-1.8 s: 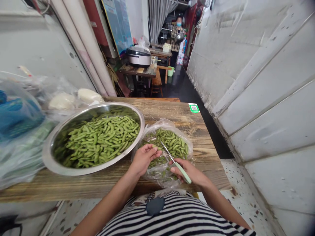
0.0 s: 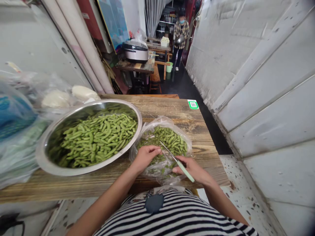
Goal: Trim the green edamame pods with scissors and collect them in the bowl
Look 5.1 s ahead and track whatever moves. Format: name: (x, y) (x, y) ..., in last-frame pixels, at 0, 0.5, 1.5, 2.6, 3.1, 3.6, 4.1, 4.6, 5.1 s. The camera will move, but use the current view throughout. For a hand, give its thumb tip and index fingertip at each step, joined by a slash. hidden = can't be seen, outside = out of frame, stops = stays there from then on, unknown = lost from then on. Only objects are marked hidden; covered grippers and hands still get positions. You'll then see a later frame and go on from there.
scissors with pale green handles: (178, 162) (176, 163) (177, 163) (173, 162) (173, 162) (176, 162) (187, 159) (186, 160) (177, 163)
small bunch of green edamame pods: (160, 150) (159, 151) (159, 152) (156, 152) (155, 152) (154, 154) (160, 153) (166, 153) (160, 151)
left hand: (162, 150)/(163, 152) (160, 150)/(160, 156) (161, 152)/(159, 156) (159, 152)/(156, 157) (158, 153)/(157, 158) (157, 155)/(157, 157) (168, 157)/(167, 158) (169, 154)/(168, 153) (162, 152)/(160, 151)
right hand: (173, 170)/(172, 165) (172, 173)/(170, 165) (174, 174)/(173, 165) (168, 171)/(170, 162) (168, 171)/(171, 163) (171, 166)/(172, 161) (180, 164)/(181, 153) (180, 165)/(180, 156) (171, 171)/(172, 164)

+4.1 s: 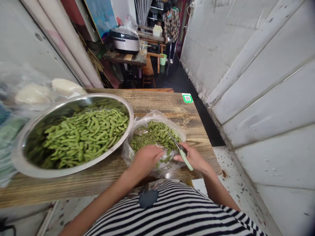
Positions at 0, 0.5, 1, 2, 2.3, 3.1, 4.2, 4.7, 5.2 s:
scissors with pale green handles: (182, 153) (180, 154) (171, 157) (169, 158) (169, 158) (182, 151) (169, 156) (169, 154) (170, 153)
small bunch of green edamame pods: (154, 149) (160, 148) (153, 146) (151, 143) (151, 144) hidden (152, 144) (148, 142) (151, 142)
left hand: (162, 152)/(162, 153) (163, 149)/(162, 148) (156, 147)/(154, 146) (149, 142)/(147, 143) (150, 143)/(147, 146) (157, 146)/(155, 144) (155, 144)/(154, 148) (153, 143)/(150, 143) (150, 141)/(147, 141)
right hand: (175, 158)/(176, 147) (175, 159)/(174, 150) (166, 165)/(167, 158) (163, 167)/(163, 161) (163, 166)/(164, 162) (176, 156)/(176, 150) (163, 164)/(164, 162) (162, 160)/(164, 158) (163, 161)/(163, 155)

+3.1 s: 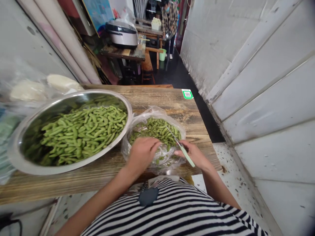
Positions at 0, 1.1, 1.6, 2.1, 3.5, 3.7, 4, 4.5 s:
scissors with pale green handles: (182, 147) (169, 153) (169, 151) (170, 150) (169, 151) (173, 150) (180, 146) (184, 146)
small bunch of green edamame pods: hidden (151, 140) (148, 139) (150, 138) (142, 140) hidden hidden hidden
left hand: (157, 143)/(154, 141) (154, 140)/(153, 144) (152, 139)/(150, 139) (149, 138)/(146, 137) (139, 139)/(136, 138) (108, 130)/(97, 121) (164, 143)/(170, 137) (154, 135)/(156, 134)
right hand: (176, 153)/(175, 146) (163, 161)/(163, 158) (162, 156)/(164, 155) (162, 157)/(163, 152) (162, 158)/(164, 157) (165, 156)/(168, 155) (174, 151)/(176, 151) (177, 148)/(180, 151)

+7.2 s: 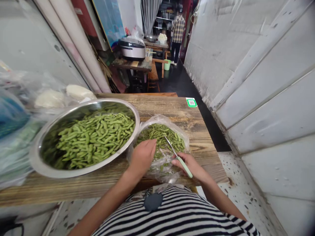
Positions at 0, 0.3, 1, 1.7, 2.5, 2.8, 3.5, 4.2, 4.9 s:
scissors with pale green handles: (178, 158) (177, 160) (175, 162) (174, 163) (179, 157) (181, 157) (177, 162) (173, 163) (175, 161)
left hand: (153, 145)/(157, 139) (157, 142)/(158, 140) (158, 146)/(158, 145) (160, 149)/(157, 151) (117, 140)/(113, 132) (153, 145)/(156, 143) (161, 147)/(161, 145) (157, 150)/(161, 149) (155, 146)/(152, 144)
right hand: (172, 161)/(173, 161) (171, 165)/(173, 163) (171, 166)/(173, 162) (169, 168)/(171, 161) (173, 161)/(178, 162) (175, 162)/(176, 159) (171, 166)/(173, 161) (166, 169)/(170, 168) (169, 165)/(168, 163)

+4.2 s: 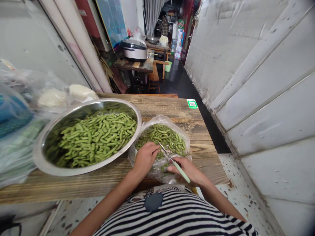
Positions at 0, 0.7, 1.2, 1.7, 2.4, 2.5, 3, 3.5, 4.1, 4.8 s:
scissors with pale green handles: (174, 163) (176, 161) (173, 162) (175, 159) (180, 158) (179, 157) (178, 160) (176, 162) (177, 159) (175, 161)
green edamame pod: (159, 147) (156, 144) (157, 147) (128, 142) hidden hidden hidden hidden hidden hidden
left hand: (159, 149)/(162, 149) (157, 146)/(153, 144) (159, 147)/(156, 147) (130, 141)/(127, 136) (158, 140)/(161, 142) (158, 143)/(161, 142) (162, 147)/(162, 146) (163, 147)/(163, 147) (160, 144)/(159, 145) (160, 148)/(159, 146)
right hand: (168, 168)/(170, 168) (170, 165)/(169, 163) (167, 168)/(167, 167) (169, 166)/(171, 165) (174, 162)/(175, 161) (172, 162)/(174, 161) (172, 163)/(176, 164) (172, 165)/(173, 163) (172, 164)/(172, 160) (170, 165)/(171, 159)

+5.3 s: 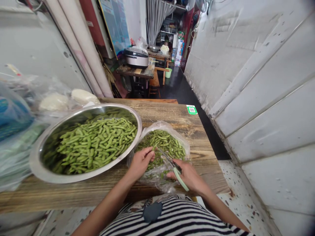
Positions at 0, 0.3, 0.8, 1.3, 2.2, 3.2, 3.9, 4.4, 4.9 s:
scissors with pale green handles: (174, 168) (173, 168) (178, 162) (178, 164) (173, 166) (172, 165) (171, 164) (172, 167) (176, 163)
left hand: (157, 152)/(157, 154) (158, 155)/(159, 155) (120, 145)/(116, 135) (153, 145)/(155, 141) (157, 151)/(157, 151) (153, 146)/(147, 149) (155, 150)/(156, 149) (156, 152)/(156, 157) (119, 143)/(105, 127)
right hand: (168, 174)/(169, 165) (168, 172)/(169, 167) (173, 165)/(176, 165) (172, 169)/(174, 168) (167, 172)/(170, 172) (166, 172)/(166, 166) (166, 171)/(166, 162) (166, 173)/(167, 170) (172, 166)/(174, 166)

